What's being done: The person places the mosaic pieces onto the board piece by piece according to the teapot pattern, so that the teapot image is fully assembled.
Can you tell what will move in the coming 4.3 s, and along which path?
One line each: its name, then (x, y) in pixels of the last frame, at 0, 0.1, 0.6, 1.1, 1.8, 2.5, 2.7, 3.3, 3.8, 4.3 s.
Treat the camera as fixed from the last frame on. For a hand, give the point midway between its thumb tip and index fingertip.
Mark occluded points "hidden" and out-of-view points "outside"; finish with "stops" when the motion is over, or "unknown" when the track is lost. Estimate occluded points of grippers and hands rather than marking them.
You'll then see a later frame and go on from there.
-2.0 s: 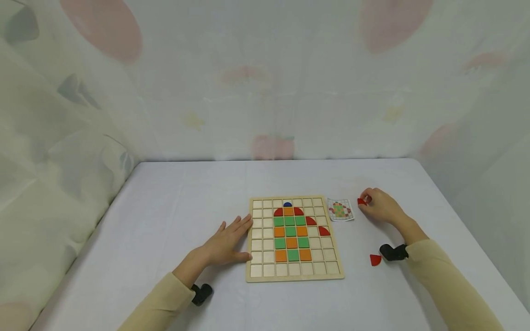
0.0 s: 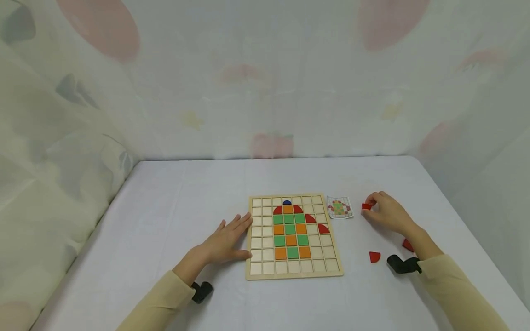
red quarter-circle mosaic piece: (366, 206) (365, 208) (351, 218) (334, 233) (326, 237) stops
right hand: (361, 210) (360, 211) (344, 223) (327, 237) (318, 242) (322, 239) (329, 236) (353, 245) (365, 259) (367, 260)

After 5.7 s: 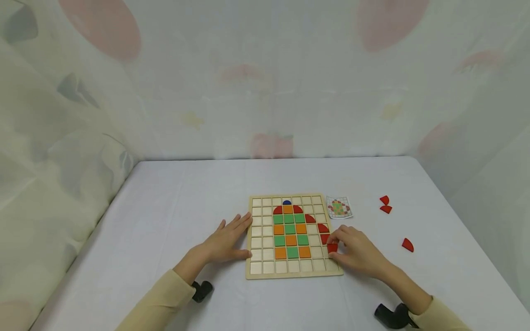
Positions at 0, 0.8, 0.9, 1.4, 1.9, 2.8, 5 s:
red quarter-circle mosaic piece: (332, 247) (317, 250) stops
red quarter-circle mosaic piece: (407, 245) (407, 245) (407, 245) (407, 245) (407, 245) (407, 245) (357, 223)
right hand: (324, 252) (308, 255) (308, 255) (308, 255) (322, 245) (389, 238) (351, 225)

